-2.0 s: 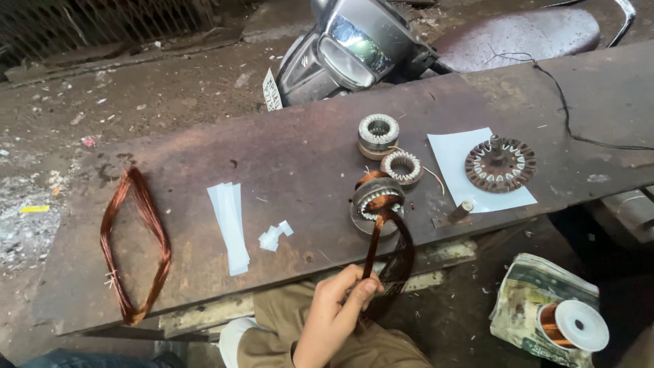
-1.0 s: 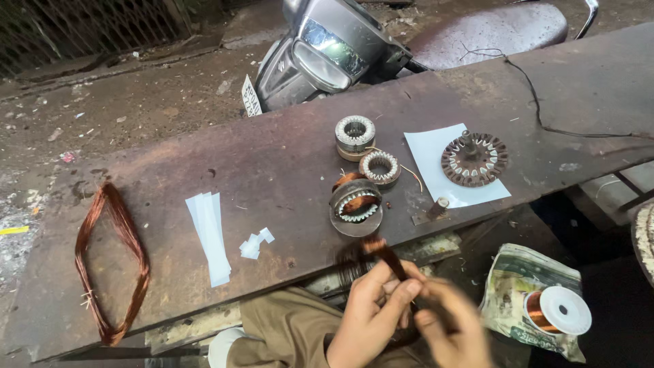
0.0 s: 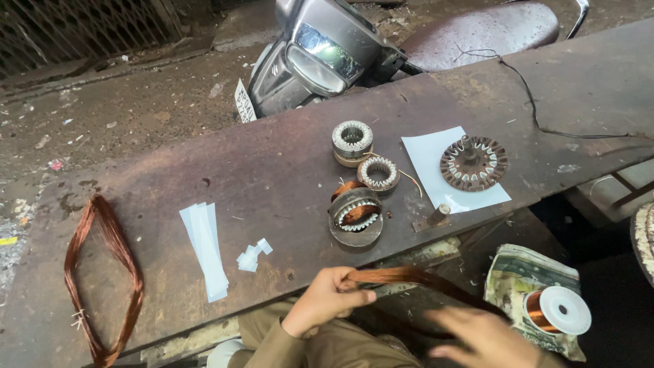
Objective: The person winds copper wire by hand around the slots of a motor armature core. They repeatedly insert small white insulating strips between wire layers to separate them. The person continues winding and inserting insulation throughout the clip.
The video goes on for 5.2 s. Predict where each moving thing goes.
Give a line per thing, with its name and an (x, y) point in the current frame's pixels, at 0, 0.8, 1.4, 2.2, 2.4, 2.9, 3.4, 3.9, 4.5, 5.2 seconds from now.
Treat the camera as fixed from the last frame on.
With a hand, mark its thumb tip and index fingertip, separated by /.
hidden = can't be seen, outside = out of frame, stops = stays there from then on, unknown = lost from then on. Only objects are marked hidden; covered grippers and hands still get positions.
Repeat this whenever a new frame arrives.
copper wire coil: (424, 281) (379, 301) (369, 277) (367, 257) (375, 255) (381, 259) (387, 253) (391, 260) (393, 275) (393, 271)
left hand: (374, 295)/(347, 292) (345, 247)/(333, 268) (340, 236)/(326, 255) (343, 200)/(350, 196) (343, 202)/(348, 200) (343, 190)/(344, 201) (349, 185)/(348, 191) (343, 209)/(354, 205) (347, 204)/(356, 203) (347, 203)/(358, 198)
right hand: (440, 354)/(432, 317) (367, 260)/(355, 238) (367, 252)/(357, 235) (384, 241)/(374, 227) (390, 234)/(381, 222) (389, 234)/(386, 226) (393, 222)/(388, 215) (385, 222)/(381, 214) (382, 224)/(380, 212) (379, 221)/(381, 218)

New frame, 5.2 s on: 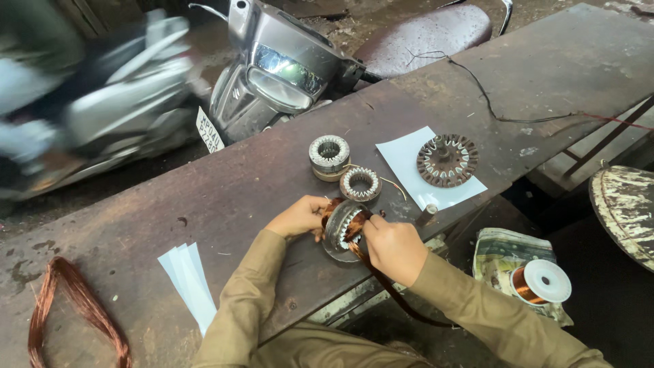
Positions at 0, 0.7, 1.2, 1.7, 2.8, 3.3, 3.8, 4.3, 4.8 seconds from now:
copper wire coil: (390, 286) (389, 283) (388, 286) (389, 296) (387, 298) (388, 299) (390, 305) (392, 301) (387, 302)
left hand: (333, 223)/(344, 217) (325, 225)/(342, 208) (323, 219)/(333, 208) (321, 221)/(329, 210) (325, 224)/(331, 205) (325, 226)/(330, 209) (326, 225)/(329, 209) (315, 217)/(312, 207) (286, 295)/(254, 278)
right hand: (370, 238)/(371, 235) (371, 237)/(368, 226) (378, 240)/(367, 223) (375, 239)/(365, 229) (375, 243)/(364, 229) (376, 247)/(367, 235) (373, 245)/(366, 232) (383, 253)/(370, 236) (389, 264)/(386, 254)

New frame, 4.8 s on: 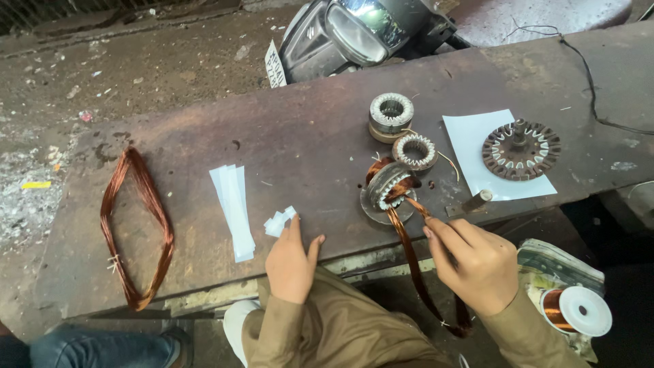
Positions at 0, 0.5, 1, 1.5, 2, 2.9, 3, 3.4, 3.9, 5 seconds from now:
copper wire coil: (417, 268) (427, 240) stops
small white insulation piece: (289, 213) (324, 255) (339, 263) (347, 277) (353, 288) (369, 289) (371, 289) (380, 289) (372, 283) (409, 209)
left hand: (319, 236)/(293, 213) (327, 261)/(319, 248) (332, 264)/(329, 259) (377, 287)/(367, 280) (348, 291)/(340, 274) (372, 304)/(369, 298) (370, 310)/(367, 298) (377, 291)/(379, 281) (365, 286)/(362, 267) (350, 201)/(347, 191)
right hand: (431, 232)/(431, 221) (377, 283)/(372, 269) (372, 279)/(370, 265) (381, 287)/(383, 280) (394, 295)/(391, 289) (398, 304)/(398, 298) (400, 304)/(400, 299) (390, 305)/(387, 290) (381, 290)/(381, 274) (422, 216)/(422, 211)

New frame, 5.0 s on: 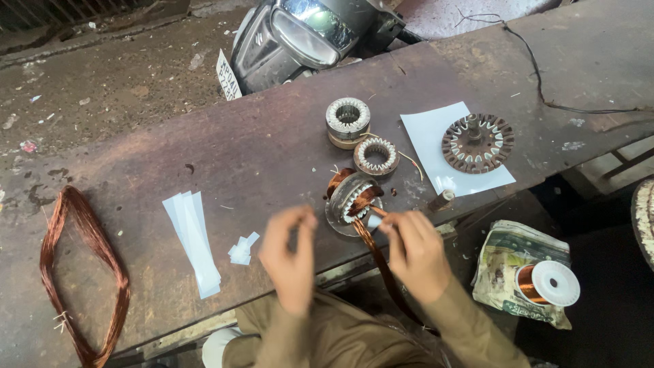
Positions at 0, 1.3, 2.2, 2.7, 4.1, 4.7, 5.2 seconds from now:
copper wire coil: (386, 271) (386, 271) (386, 271) (386, 271) (404, 259) (403, 276) (403, 276)
small white insulation piece: (374, 221) (372, 207) (375, 205) (377, 201) hidden hidden hidden
left hand: (312, 221)/(308, 210) (348, 193)/(352, 186) (341, 191)/(345, 183) (341, 188)/(341, 180) (338, 202)/(342, 196) (332, 201)/(339, 193) (331, 198)/(334, 191)
right hand: (387, 227)/(387, 222) (379, 215)/(378, 205) (379, 212)/(389, 209) (377, 208)/(402, 215) (411, 298)/(400, 306) (391, 216)/(396, 172) (366, 198)/(331, 176)

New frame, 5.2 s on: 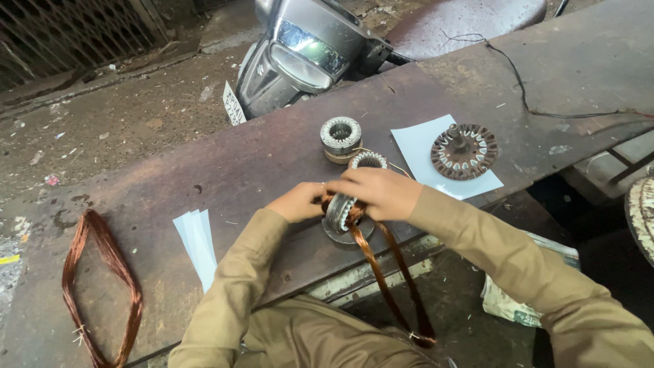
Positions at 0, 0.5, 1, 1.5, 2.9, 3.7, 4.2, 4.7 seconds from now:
copper wire coil: (393, 278) (403, 259) (412, 241) (426, 235) (387, 266) (417, 252) (427, 251) (438, 253)
stator core with copper windings: (342, 210) (346, 203) (352, 210) (356, 207) (345, 204) (348, 205) (353, 205) (354, 207)
left hand: (330, 209)/(333, 202) (325, 207)/(337, 196) (324, 206)/(343, 196) (329, 207)/(340, 195) (331, 198)/(344, 191) (335, 201)/(341, 193) (328, 197)/(350, 187) (332, 199)/(349, 190)
right hand: (360, 206)/(326, 186) (373, 224)/(355, 198) (385, 243)/(388, 233) (371, 225)/(374, 213) (393, 218)/(375, 187) (362, 231)/(367, 219) (364, 228)/(371, 222) (367, 228)/(372, 224)

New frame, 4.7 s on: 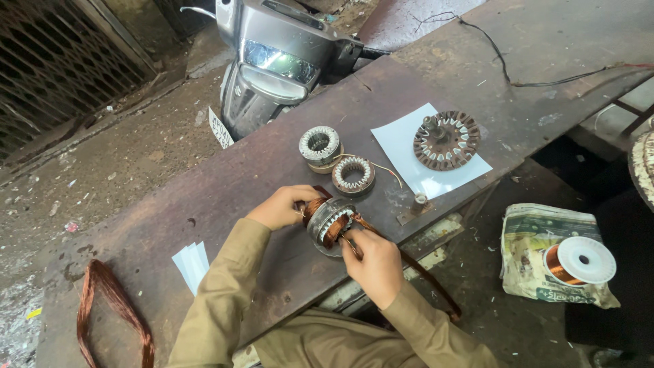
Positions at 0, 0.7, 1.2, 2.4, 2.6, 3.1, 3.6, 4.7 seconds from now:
copper wire coil: (409, 262) (413, 261) (407, 266) (346, 290) stops
small white insulation piece: hidden hidden hidden (267, 288) (280, 305) (301, 312) (320, 319) (338, 252)
left hand: (310, 215)/(325, 203) (312, 217)/(323, 208) (305, 217)/(320, 205) (301, 305)/(281, 283) (293, 316)/(291, 302) (287, 357)/(290, 352) (300, 356)/(296, 333) (301, 237)/(278, 212)
right hand: (343, 242)/(348, 236) (346, 240)/(349, 234) (346, 247)/(342, 238) (322, 331)/(318, 318) (322, 329)/(320, 313) (335, 313)/(329, 312) (345, 304)/(340, 302) (345, 256)/(347, 255)

